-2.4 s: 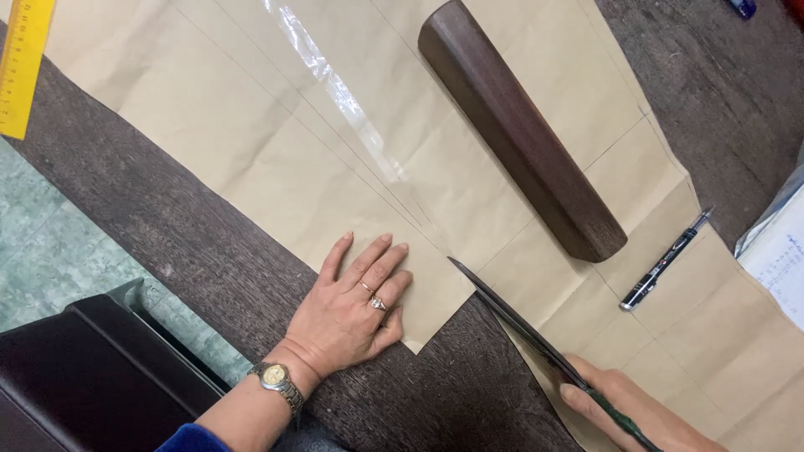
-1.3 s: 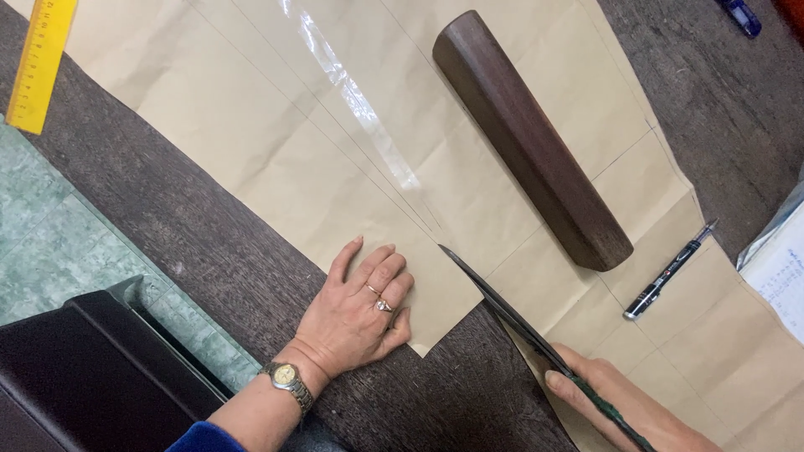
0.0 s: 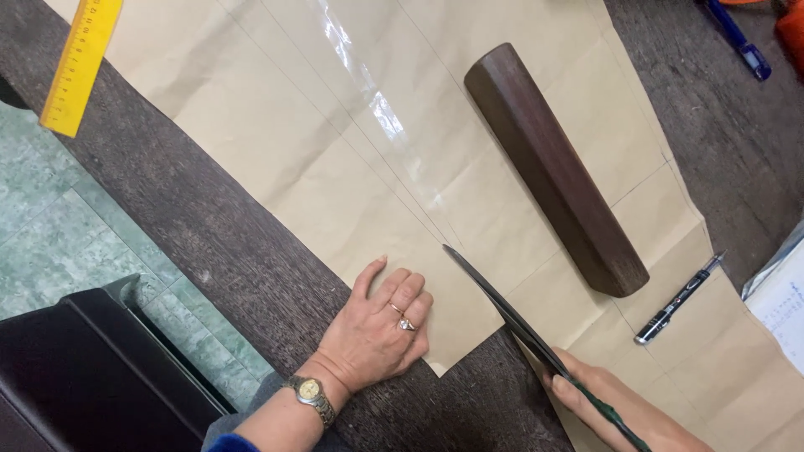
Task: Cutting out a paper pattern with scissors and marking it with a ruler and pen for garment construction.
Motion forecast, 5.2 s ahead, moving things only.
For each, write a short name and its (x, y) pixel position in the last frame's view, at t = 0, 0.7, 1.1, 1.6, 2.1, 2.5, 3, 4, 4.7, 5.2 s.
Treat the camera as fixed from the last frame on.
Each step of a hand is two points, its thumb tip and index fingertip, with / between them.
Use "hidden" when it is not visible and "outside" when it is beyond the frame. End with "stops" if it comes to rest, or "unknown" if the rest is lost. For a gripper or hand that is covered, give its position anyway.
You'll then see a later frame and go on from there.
large green-handled tailor's scissors: (553, 360) (523, 327) (521, 324) (529, 337) (527, 333) (525, 329) (519, 324) (497, 299) (483, 286) (475, 276)
left hand: (432, 329)/(429, 298) (432, 337)/(433, 296) (421, 326)/(429, 294) (369, 235)/(389, 191) (370, 240)/(381, 195) (369, 241)/(382, 195) (369, 241)/(377, 194) (362, 231)/(361, 199) (357, 225)/(351, 202) (340, 199)/(354, 151)
right hand: (562, 395)/(540, 346) (538, 376)/(530, 330) (530, 355)/(535, 331) (551, 420)/(534, 341) (536, 367)/(517, 323) (529, 355)/(512, 317) (517, 345)/(506, 313) (502, 328)/(486, 280) (469, 294)/(448, 286) (471, 308)/(461, 264)

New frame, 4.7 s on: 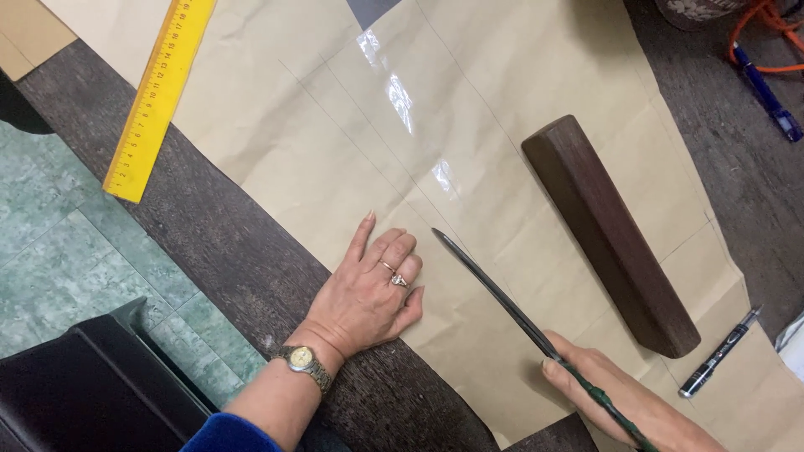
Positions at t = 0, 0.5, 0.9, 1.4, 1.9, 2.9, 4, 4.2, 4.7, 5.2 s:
large green-handled tailor's scissors: (548, 349) (546, 343) (537, 332) (532, 327) (524, 316) (508, 303) (494, 288) (496, 289) (467, 276) (471, 276)
left hand: (422, 287)/(415, 264) (404, 261)/(421, 216) (382, 238)/(391, 206) (383, 241)/(386, 208) (372, 227)/(368, 211) (370, 233)/(367, 213) (366, 231)/(359, 211) (367, 232)/(359, 212) (364, 241)/(365, 216) (282, 166)/(299, 123)
right hand: (540, 362)/(506, 343) (551, 383)/(524, 325) (528, 349)/(522, 315) (522, 345)/(502, 310) (545, 403)/(520, 317) (540, 408)/(506, 319) (484, 301)/(463, 304) (485, 302)/(500, 329) (451, 288)/(424, 298) (468, 296)/(457, 268)

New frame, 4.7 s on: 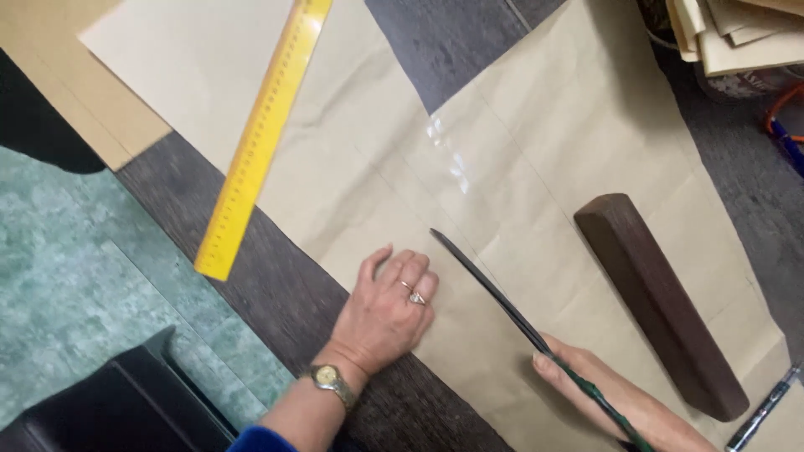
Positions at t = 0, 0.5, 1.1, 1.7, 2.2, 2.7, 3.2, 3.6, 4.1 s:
large green-handled tailor's scissors: (536, 340) (534, 335) (530, 324) (525, 319) (514, 307) (498, 291) (490, 287) (487, 283) (479, 275)
left hand: (433, 302)/(432, 277) (359, 235)/(377, 197) (359, 236)/(377, 199) (358, 238)/(374, 198) (359, 237)/(373, 198) (358, 238)/(369, 198) stops
right hand: (526, 356)/(491, 356) (536, 359)/(516, 324) (518, 337)/(492, 336) (521, 340)/(500, 307) (497, 316)/(482, 334) (483, 300)/(463, 305) (476, 296)/(467, 318) (471, 293)/(468, 317) (462, 282)/(463, 309)

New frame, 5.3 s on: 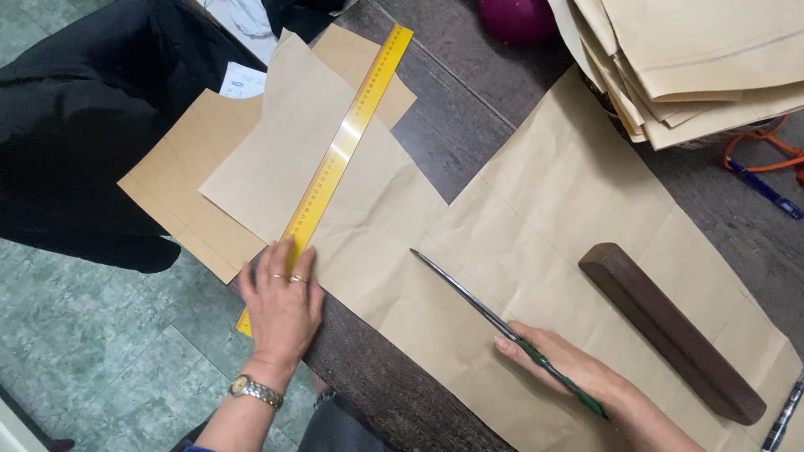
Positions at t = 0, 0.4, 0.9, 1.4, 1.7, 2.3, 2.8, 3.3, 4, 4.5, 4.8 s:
large green-handled tailor's scissors: (509, 333) (510, 335) (508, 333) (565, 384) (559, 377) (483, 342) (414, 334) (363, 358) (355, 337) (350, 319) (350, 320)
long beige paper offcut: (374, 257) (374, 257) (374, 257) (374, 257) (392, 288) (296, 264) (267, 197) (313, 184) (305, 164) (307, 153) (308, 148)
left hand: (318, 281)/(311, 248) (386, 328)/(397, 296) (386, 328)/(396, 295) (423, 368)/(428, 310) (500, 449)/(531, 371) (409, 363)/(447, 329) (317, 265)/(343, 257) (193, 151)/(194, 120) (400, 255)/(390, 232) (369, 226)/(417, 207) (392, 216)/(423, 215)
right hand: (497, 341)/(507, 361) (498, 340)/(514, 365) (492, 338)/(513, 365) (554, 409)/(548, 381) (539, 411)/(530, 394) (444, 362)/(445, 344) (393, 324)/(389, 335) (361, 361)/(331, 370) (347, 335)/(319, 338) (345, 320)/(317, 328) (343, 323)/(315, 328)

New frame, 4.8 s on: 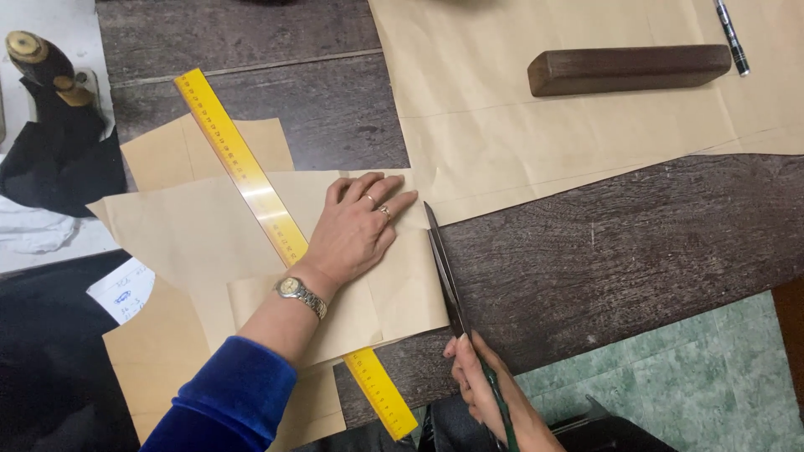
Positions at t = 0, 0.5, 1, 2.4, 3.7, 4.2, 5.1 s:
large green-handled tailor's scissors: (460, 324) (457, 327) (456, 324) (459, 323) (453, 306) (452, 299) (446, 282)
left hand: (394, 224)/(413, 195) (392, 221)/(411, 194) (390, 222)/(407, 191) (389, 221)/(407, 191) (389, 219)/(402, 185) stops
right hand: (460, 333)/(445, 360) (459, 334)/(443, 361) (458, 331)/(443, 359) (455, 327)/(448, 358) (447, 306)/(442, 345) (441, 303)/(444, 336) (434, 278)/(416, 310)

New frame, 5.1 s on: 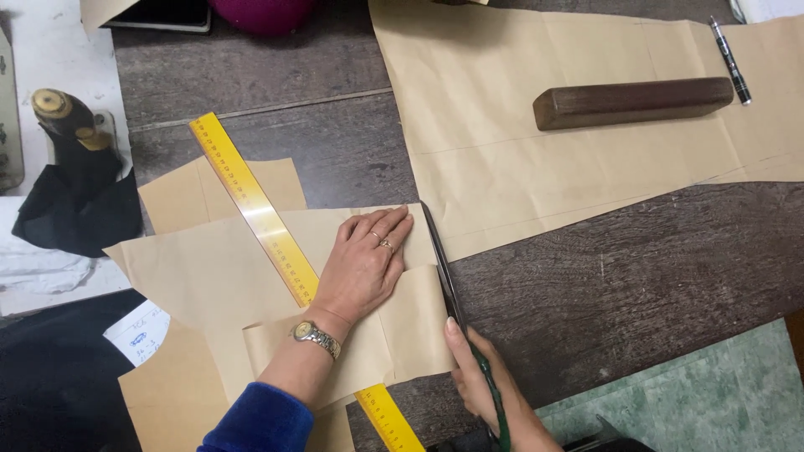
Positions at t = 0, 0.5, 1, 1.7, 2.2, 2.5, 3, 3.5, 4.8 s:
large green-handled tailor's scissors: (459, 320) (517, 337) (704, 297) (741, 269) (782, 260) outside (803, 189) (797, 197) outside
long beige paper offcut: (309, 305) (301, 307) (275, 290) (307, 279) stops
left hand: (400, 251)/(411, 218) (396, 248)/(405, 219) (398, 251)/(409, 227) (524, 309)/(520, 267) (531, 290)/(510, 244) (546, 285)/(507, 237) (585, 263)/(526, 229) (589, 260)/(529, 226) (526, 296)/(471, 247)
right hand: (447, 317)/(429, 348) (516, 352)/(534, 348) (685, 306)/(691, 321) (732, 278)/(736, 272) (771, 268)/(774, 265) outside outside outside/(803, 192) outside

